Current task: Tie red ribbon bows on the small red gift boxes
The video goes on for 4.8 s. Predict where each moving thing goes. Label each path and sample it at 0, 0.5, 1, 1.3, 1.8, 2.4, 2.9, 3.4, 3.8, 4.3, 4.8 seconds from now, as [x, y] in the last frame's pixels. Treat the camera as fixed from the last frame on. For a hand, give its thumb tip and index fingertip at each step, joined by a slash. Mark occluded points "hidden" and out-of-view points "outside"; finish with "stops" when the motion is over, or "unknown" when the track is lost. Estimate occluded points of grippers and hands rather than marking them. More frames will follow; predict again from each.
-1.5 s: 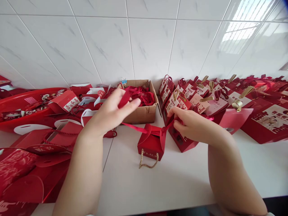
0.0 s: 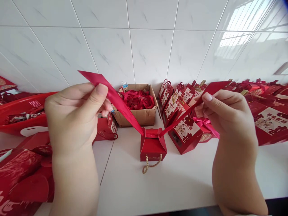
small red gift box with gold rope handles: [153, 145] [151, 148] [151, 153] [153, 153] [155, 156] stops
red satin ribbon: [152, 134] [153, 139] [151, 134] [152, 133] [152, 135] [154, 139] [157, 140] [159, 143] [159, 142] [168, 105] [165, 107]
left hand: [108, 89]/[108, 91] [128, 77]/[124, 77] [138, 77]/[133, 76] [139, 80]/[135, 80] [142, 80]/[137, 79] [147, 83]/[142, 82] [152, 87]/[146, 86] [147, 84]/[144, 82] [146, 84]/[142, 83] [173, 110]/[175, 105] [176, 106]/[167, 91]
right hand: [201, 97]/[203, 107] [188, 86]/[187, 95] [177, 80]/[176, 86] [183, 79]/[180, 88] [180, 80]/[181, 89] [184, 82]/[184, 89] [184, 85]/[184, 93] [187, 83]/[186, 93] [187, 82]/[189, 92] [167, 105]/[166, 104] [174, 96]/[169, 113]

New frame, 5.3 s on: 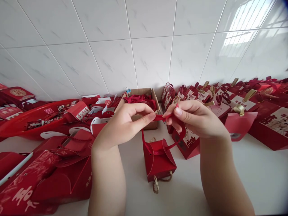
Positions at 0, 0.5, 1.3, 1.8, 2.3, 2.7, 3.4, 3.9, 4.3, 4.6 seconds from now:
red satin ribbon: [161, 118] [156, 124] [156, 113] [154, 114] [159, 137] [160, 148] [158, 150] stops
left hand: [159, 117]/[157, 124] [161, 118]/[157, 128] [150, 117]/[155, 111] [133, 119]/[139, 109] [111, 137]/[123, 131] [105, 149]/[112, 149] [96, 154]/[102, 151] [95, 160]/[102, 157] [96, 160]/[101, 160] [106, 163]/[112, 153]
right hand: [174, 110]/[167, 120] [163, 125]/[179, 135] [163, 111]/[170, 124] [173, 107]/[160, 108] [196, 132]/[184, 130] [207, 143]/[209, 156] [212, 147]/[224, 162] [214, 150]/[226, 164] [221, 154]/[224, 165] [222, 156]/[224, 155]

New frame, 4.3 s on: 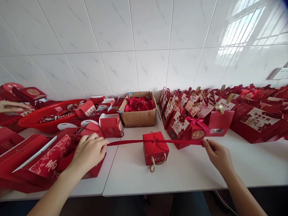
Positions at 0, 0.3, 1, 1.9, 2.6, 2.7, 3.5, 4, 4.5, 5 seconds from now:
red satin ribbon: [155, 141] [154, 140] [156, 141] [160, 136] [156, 136] stops
left hand: [105, 144]/[108, 146] [114, 145]/[118, 139] [147, 136]/[143, 135] [155, 127]/[155, 128] [152, 128]/[151, 129] [148, 132]/[145, 132] [153, 141]/[152, 144] [155, 124]/[154, 121] [151, 136]/[148, 138] [153, 140]/[151, 139]
right hand: [203, 142]/[206, 151] [203, 142]/[205, 142] [161, 140]/[167, 145] [164, 133]/[159, 134] [158, 136]/[157, 139] [158, 137]/[157, 139] [155, 138]/[152, 142] [155, 139]/[157, 146] [156, 138]/[154, 140] [157, 139]/[156, 134]

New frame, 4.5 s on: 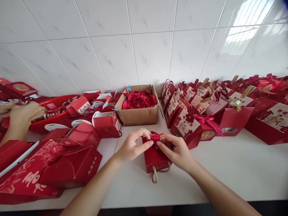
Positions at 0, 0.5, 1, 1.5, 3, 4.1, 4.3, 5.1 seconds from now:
small red gift box with gold rope handles: [157, 155] [156, 155] [155, 155] [155, 155] [154, 165] [152, 168] stops
red satin ribbon: [155, 138] [156, 139] [154, 142] [156, 144] [157, 152] stops
left hand: [152, 141]/[149, 143] [155, 144]/[152, 143] [155, 145]/[151, 146] [155, 146]/[153, 146] [153, 152]/[152, 154] [153, 152]/[153, 152] [152, 151]/[153, 150] [153, 146]/[155, 148]
right hand: [158, 143]/[155, 145] [159, 144]/[159, 138] [158, 149]/[153, 141] [160, 146]/[157, 145] [164, 150]/[162, 148] [158, 159]/[169, 168] [158, 158]/[169, 168] [157, 161]/[162, 165]

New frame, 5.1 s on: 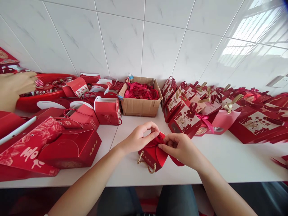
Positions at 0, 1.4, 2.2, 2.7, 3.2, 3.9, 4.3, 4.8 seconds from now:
small red gift box with gold rope handles: [154, 152] [154, 153] [154, 153] [155, 153] [157, 158] [159, 155] stops
red satin ribbon: [160, 140] [161, 140] [160, 139] [163, 141] [161, 146] [163, 143] [163, 144] [164, 146]
left hand: [159, 133]/[159, 135] [160, 138]/[159, 144] [158, 139]/[153, 141] [160, 138]/[153, 143] [162, 142]/[154, 146] [164, 141]/[152, 144] [164, 140]/[151, 142] [164, 145]/[151, 144]
right hand: [160, 146]/[164, 150] [161, 146]/[164, 151] [160, 146]/[163, 150] [171, 140]/[171, 140] [172, 140]/[171, 143] [164, 144]/[164, 144] [165, 144]/[166, 144] [168, 139]/[170, 141]

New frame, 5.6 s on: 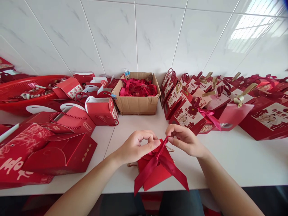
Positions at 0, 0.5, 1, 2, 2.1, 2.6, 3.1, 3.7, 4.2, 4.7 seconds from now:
left hand: [160, 142]/[150, 152] [155, 138]/[156, 149] [155, 142]/[150, 151] [159, 156]/[143, 155] [160, 156]/[142, 154] [161, 157]/[141, 148] [161, 158]/[143, 147] [162, 157]/[142, 148] [161, 159]/[143, 149] [160, 159]/[144, 151]
right hand: [169, 139]/[169, 139] [160, 151]/[158, 150] [153, 157]/[153, 159] [180, 177]/[175, 162] [182, 178]/[176, 169] [177, 190]/[175, 193] [183, 154]/[186, 160] [162, 139]/[172, 146] [166, 136]/[175, 144] [167, 134]/[174, 141]

